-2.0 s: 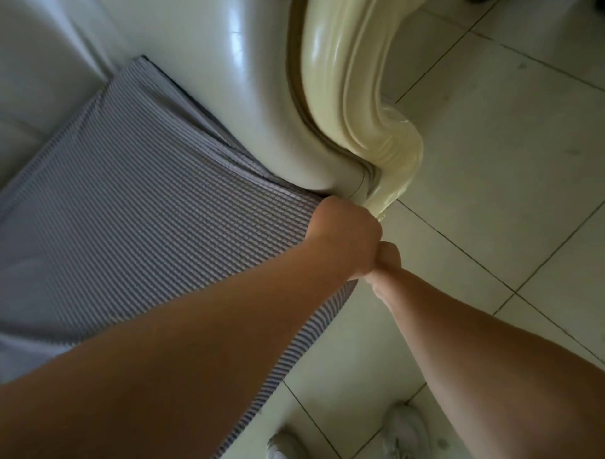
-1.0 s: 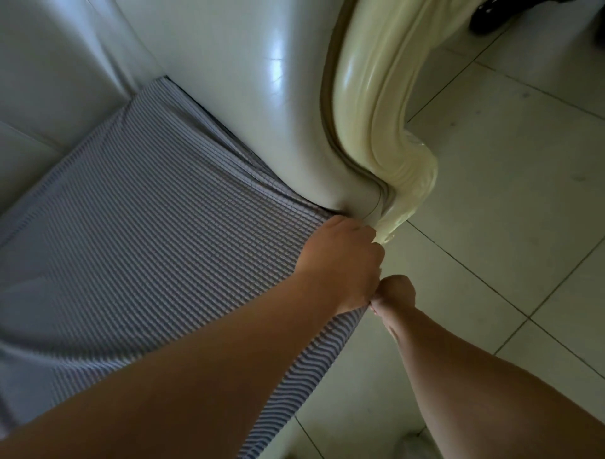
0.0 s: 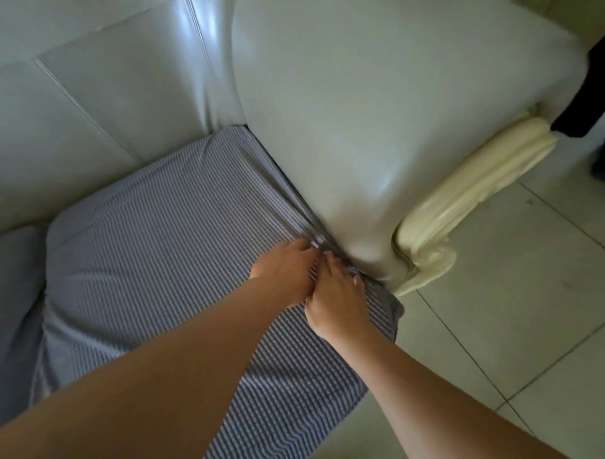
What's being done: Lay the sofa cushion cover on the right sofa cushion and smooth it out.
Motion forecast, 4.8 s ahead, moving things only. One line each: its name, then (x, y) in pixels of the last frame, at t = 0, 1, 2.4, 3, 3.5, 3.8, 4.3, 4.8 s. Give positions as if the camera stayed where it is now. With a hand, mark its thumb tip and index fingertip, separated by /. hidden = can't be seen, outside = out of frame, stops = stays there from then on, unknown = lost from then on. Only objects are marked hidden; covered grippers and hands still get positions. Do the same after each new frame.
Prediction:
grey ribbed cushion cover: (189, 274) (175, 233) (180, 203) (224, 257) (221, 256) (205, 243) (205, 235) (198, 226)
left hand: (312, 274)/(320, 245) (296, 229)/(299, 220) (279, 202)/(302, 194) (268, 192)/(296, 186) (261, 180)/(283, 168) (257, 166)/(274, 163) (249, 151)/(265, 145) (235, 137)/(253, 133)
right hand: (307, 287)/(321, 246) (290, 244)/(298, 229) (295, 256)/(327, 242) (284, 230)/(301, 211) (271, 214)/(289, 193) (256, 191)/(272, 172) (257, 180)/(265, 170) (250, 174)/(261, 173)

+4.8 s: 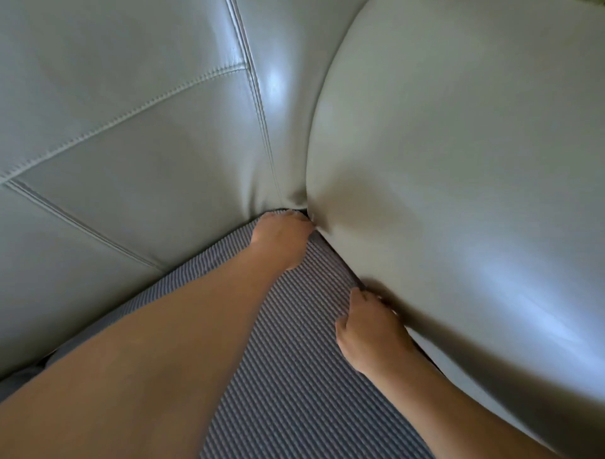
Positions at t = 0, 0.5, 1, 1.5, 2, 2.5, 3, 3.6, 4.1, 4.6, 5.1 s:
grey ribbed cushion cover: (269, 397) (263, 405) (260, 419) (247, 429) (231, 412) (217, 393) (218, 384) (232, 379) (218, 400) (198, 422) (198, 380)
left hand: (298, 237)/(317, 225) (294, 243)/(313, 224) (293, 272)/(306, 242) (265, 282)/(267, 256) (218, 292)/(213, 263) (178, 292)/(186, 266) (180, 283)/(182, 269) (136, 309)/(150, 287) (84, 364)/(92, 336) (85, 401)/(57, 368) (96, 441)/(44, 407)
right hand: (341, 312)/(349, 300) (338, 318)/(356, 297) (355, 347)/(376, 338) (317, 334)/(318, 298) (242, 300)/(242, 268) (194, 293)/(195, 270) (174, 287)/(180, 268) (164, 294)/(163, 279) (123, 356)/(112, 339) (88, 406)/(79, 386) (82, 451)/(73, 421)

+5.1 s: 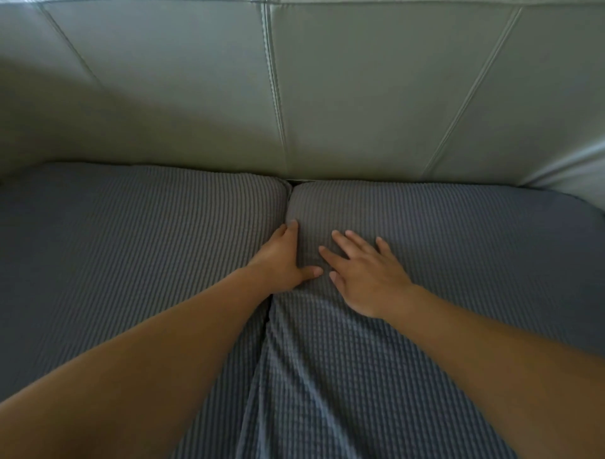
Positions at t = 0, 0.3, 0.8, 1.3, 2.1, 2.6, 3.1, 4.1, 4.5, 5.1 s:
grey ribbed cushion cover: (454, 289) (465, 308) (463, 385) outside outside outside outside outside outside outside
left hand: (323, 269)/(291, 216) (318, 295)/(297, 240) (289, 370)/(290, 324) (276, 425)/(279, 418) outside outside outside outside outside outside
right hand: (331, 269)/(322, 242) (332, 288)/(330, 267) (293, 413)/(296, 373) (319, 454)/(336, 434) outside outside outside outside outside outside

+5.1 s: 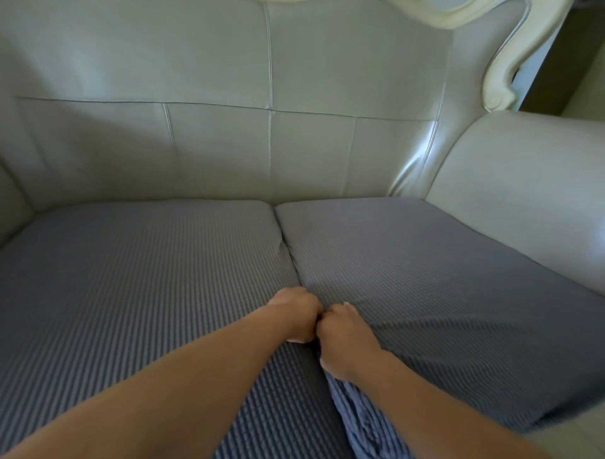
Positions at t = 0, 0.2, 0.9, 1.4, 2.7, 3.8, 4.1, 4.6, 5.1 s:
grey ribbed cushion cover: (440, 289) (440, 293) (424, 292) (413, 276) (398, 269) (410, 287) (414, 286) (432, 297) (447, 302)
left hand: (315, 319)/(313, 323) (315, 311)/(316, 307) (304, 302)/(306, 305) (292, 278)/(293, 269) (309, 276)/(304, 266) (318, 318)/(318, 316) (310, 324)/(306, 322) (319, 336)/(316, 329) (323, 355)/(313, 362)
right hand: (321, 340)/(319, 334) (319, 341)/(333, 352) (313, 333)/(308, 315) (307, 294)/(305, 294) (306, 284)/(301, 272) (328, 330)/(324, 325) (326, 340)/(310, 332) (331, 355)/(317, 345) (331, 373)/(331, 365)

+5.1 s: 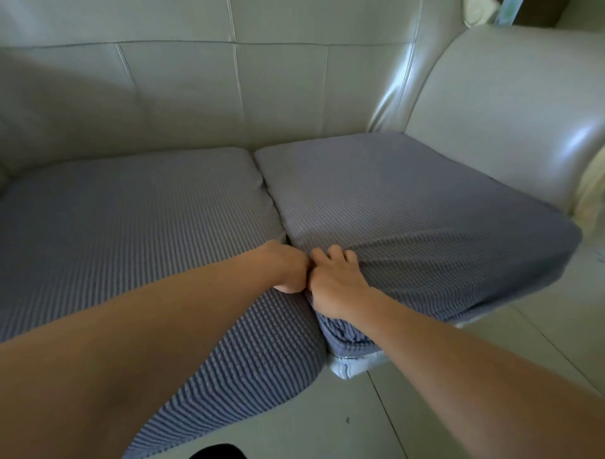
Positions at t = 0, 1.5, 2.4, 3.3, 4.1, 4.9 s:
grey ribbed cushion cover: (406, 218) (420, 229) (421, 230) (425, 226) (426, 231) (429, 238)
left hand: (302, 273)/(294, 280) (310, 280)/(306, 280) (369, 300)/(363, 274) (391, 304)/(376, 303) (432, 316)/(431, 292) (398, 292)/(396, 279)
right hand: (308, 285)/(309, 281) (342, 406)/(348, 401) (338, 354)/(353, 367) (408, 361)/(407, 361) (431, 335)/(423, 339) (333, 388)/(342, 389)

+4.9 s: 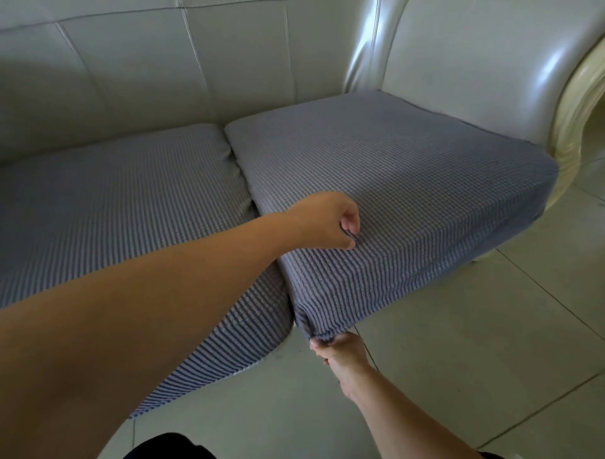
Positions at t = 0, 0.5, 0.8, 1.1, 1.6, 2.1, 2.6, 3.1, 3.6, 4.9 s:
grey ribbed cushion cover: (388, 185) (384, 182) (377, 180) (371, 182) (369, 182) (366, 182) (361, 178) (360, 179) (356, 176) (368, 177)
left hand: (356, 242)/(355, 230) (310, 232)/(311, 223) (274, 225)/(273, 212) (275, 240)/(265, 243) (229, 202)/(231, 199) (239, 201)/(250, 199) (238, 195)/(249, 199) (246, 198)/(256, 199) (243, 203)/(257, 206) (262, 232)/(262, 220)
right hand: (307, 345)/(315, 344) (302, 336)/(307, 330) (286, 320)/(282, 328) (276, 263)/(270, 256) (263, 235)/(255, 215) (262, 233)/(253, 219) (264, 225)/(260, 228) (269, 234)/(268, 240) (265, 239)/(261, 230) (278, 284)/(285, 280)

